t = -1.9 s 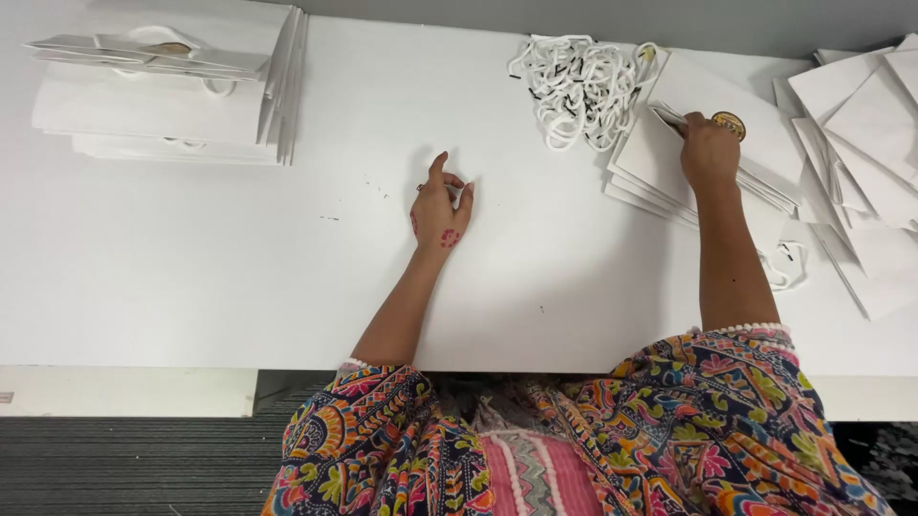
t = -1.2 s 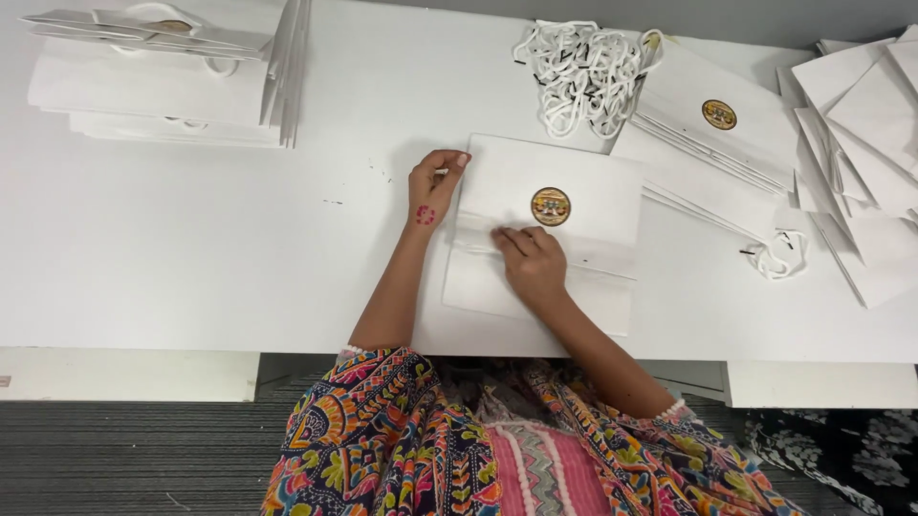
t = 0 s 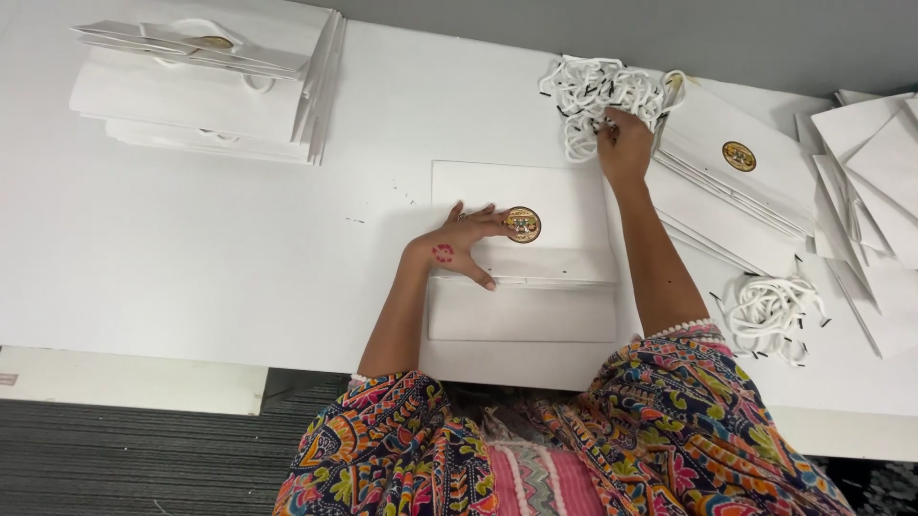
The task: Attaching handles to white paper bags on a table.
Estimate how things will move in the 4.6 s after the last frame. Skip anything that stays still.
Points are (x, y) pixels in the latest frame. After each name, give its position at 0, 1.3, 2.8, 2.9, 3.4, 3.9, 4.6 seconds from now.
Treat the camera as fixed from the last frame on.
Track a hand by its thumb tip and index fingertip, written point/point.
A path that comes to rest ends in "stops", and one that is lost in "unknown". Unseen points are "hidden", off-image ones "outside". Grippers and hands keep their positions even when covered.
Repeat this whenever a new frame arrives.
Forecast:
white paper bag with round logo: (522, 252) (522, 252) (522, 252) (522, 252) (522, 252) (517, 247) (508, 237)
small bunch of white cords: (769, 312) (807, 278) (666, 84) hidden hidden hidden hidden
white cord handle with black tips: hidden hidden hidden hidden (642, 146) (658, 130) (562, 225)
left hand: (488, 297)/(513, 235) (488, 290)/(512, 238) (489, 289)/(506, 243) (489, 290)/(507, 242) (486, 286)/(504, 245) (488, 267)/(494, 253) (466, 268)/(474, 255)
right hand: (601, 129)/(606, 111) (806, 282)/(811, 287) (638, 134)/(641, 124) (633, 130)/(640, 122) (659, 124)/(647, 132) (665, 116)/(668, 107) (498, 229)/(495, 223)

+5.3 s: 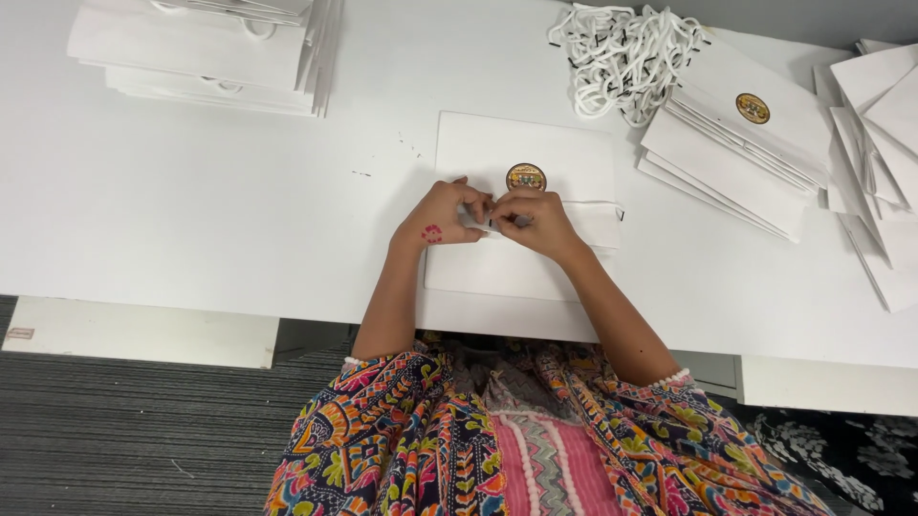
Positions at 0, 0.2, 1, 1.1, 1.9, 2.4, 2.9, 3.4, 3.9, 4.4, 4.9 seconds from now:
right hand: (498, 222)/(493, 216) (497, 223)/(493, 218) (495, 224)/(488, 219) (497, 223)/(485, 216) (494, 215)/(495, 209) (484, 231)/(488, 230) (486, 233)/(491, 228) (490, 231)/(493, 228) (490, 229)/(490, 228) (484, 234)/(492, 227) (510, 225)/(510, 223)

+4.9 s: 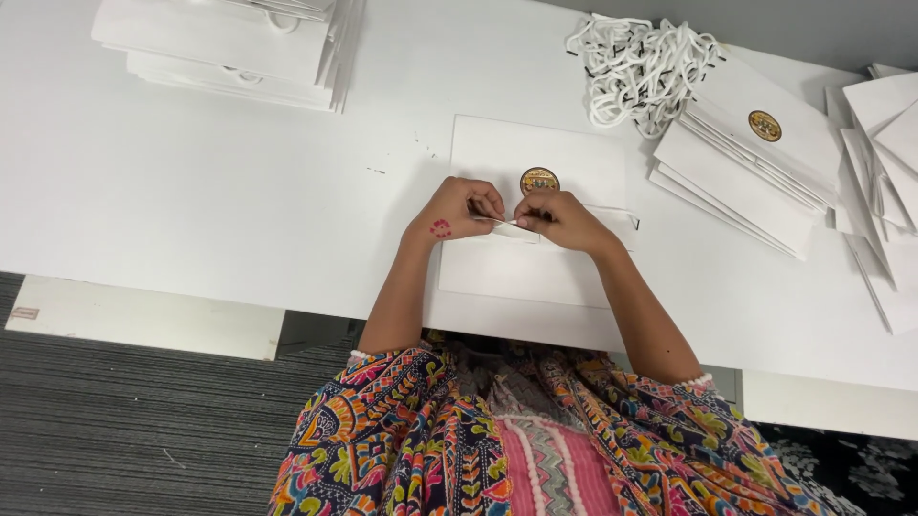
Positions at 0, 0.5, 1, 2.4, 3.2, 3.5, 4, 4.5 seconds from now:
white cord handle with black tips: (581, 208) (549, 198) (570, 172) (549, 184) (549, 190) (550, 191) (551, 195) (547, 188)
left hand: (491, 225)/(496, 214) (482, 227)/(495, 219) (487, 239)/(492, 233) (548, 254)/(551, 221) (550, 234)/(547, 219) (548, 228)/(544, 216) stops
right hand: (520, 225)/(520, 223) (561, 180)/(557, 195) (651, 131)/(639, 118) (566, 214)/(566, 197) (561, 226)/(561, 207) (575, 225)/(570, 195) (560, 233)/(556, 230) (558, 227)/(559, 226)

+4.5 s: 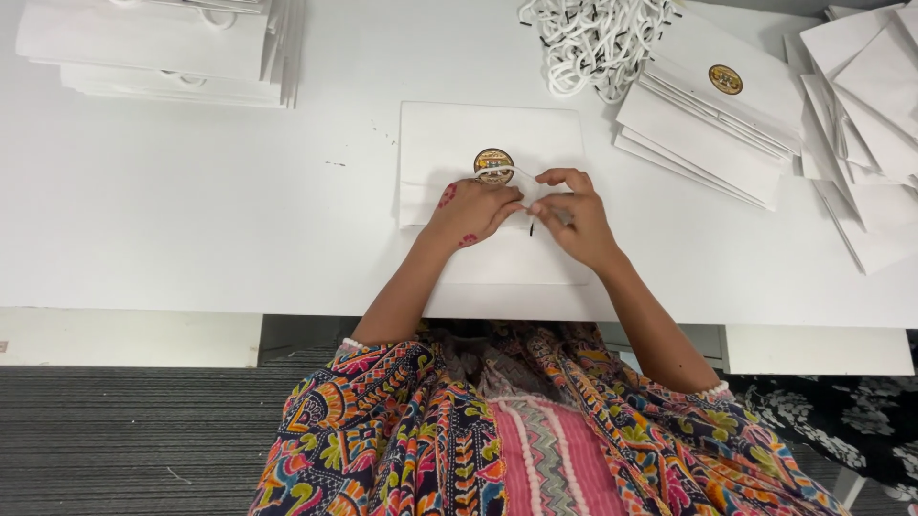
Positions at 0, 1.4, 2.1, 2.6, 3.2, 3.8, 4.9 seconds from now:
white paper bag with round logo: (492, 193) (499, 197) (500, 194) (503, 207) (499, 219) (504, 211) (505, 206)
white cord handle with black tips: (505, 169) (474, 136) stops
white cord handle with black tips: hidden hidden (585, 95) (576, 195) (594, 192) (610, 189) (459, 260)
left hand: (521, 206)/(516, 199) (527, 209)/(521, 201) (517, 172)/(506, 186) (521, 159)/(486, 179) (504, 174)/(491, 174) (482, 196)/(475, 165) (470, 188)/(462, 158)
right hand: (532, 210)/(533, 209) (577, 113)/(586, 96) (591, 106)/(590, 106) (532, 231)/(538, 232) (521, 202)/(526, 198) (516, 168)/(518, 161) (449, 213)/(442, 211)

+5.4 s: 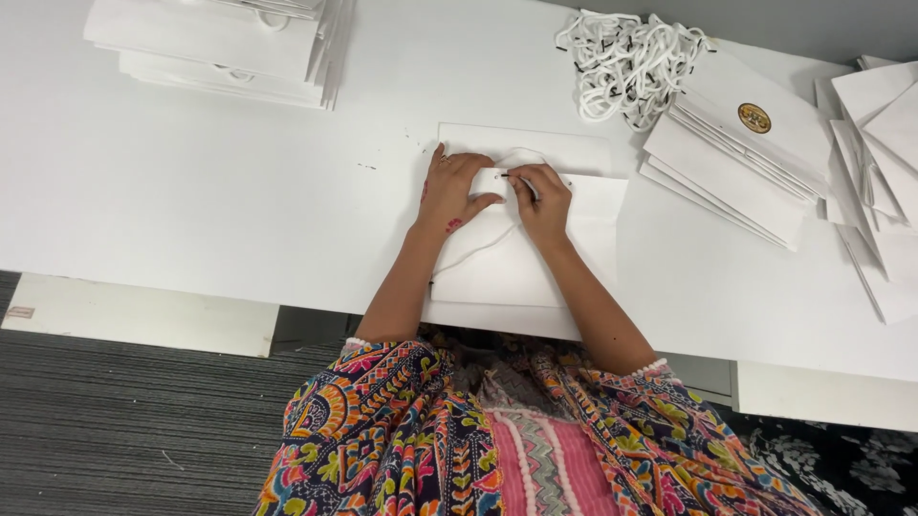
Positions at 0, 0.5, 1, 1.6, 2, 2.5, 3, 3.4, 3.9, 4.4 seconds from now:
white cord handle with black tips: (489, 244) (496, 240) (496, 239) (497, 238) (503, 232) (510, 224) (512, 225) (506, 239) (514, 231) (569, 208)
left hand: (501, 200)/(489, 164) (500, 201)/(482, 169) (499, 199)/(489, 173) (490, 191)/(488, 179) (489, 190)/(491, 179) (491, 188)/(488, 180) (489, 189)/(488, 176) (490, 181)/(487, 170) (488, 198)/(513, 192) (511, 236)/(491, 222)
right hand: (512, 174)/(514, 171) (507, 181)/(508, 178) (501, 184)/(502, 188) (497, 184)/(501, 166) (502, 175)/(503, 173) (499, 161)/(507, 161) (504, 184)/(518, 183) (503, 217)/(508, 217) (533, 198)/(534, 220) (676, 164)/(663, 188)

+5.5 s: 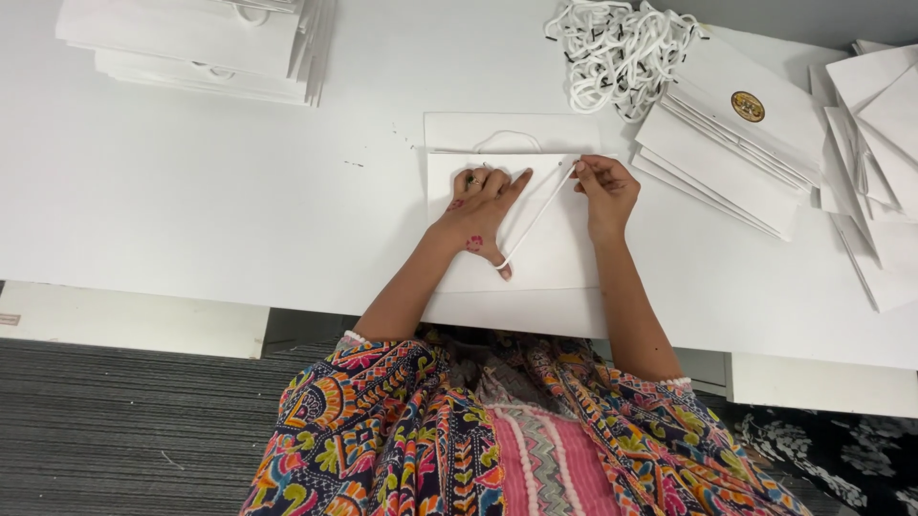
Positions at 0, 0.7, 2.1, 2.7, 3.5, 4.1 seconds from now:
white cord handle with black tips: (524, 234) (550, 204) (547, 227) (544, 230) (544, 237) (539, 242)
left hand: (499, 286)/(525, 170) (549, 224)/(538, 150) (543, 247)/(552, 161) (541, 248)/(552, 166) (539, 253)/(557, 167) (538, 260)/(555, 164)
right hand: (580, 162)/(582, 159) (575, 167)/(577, 160) (572, 171)/(574, 172) (559, 186)/(572, 162) (568, 171)/(563, 166) (557, 164)/(552, 159)

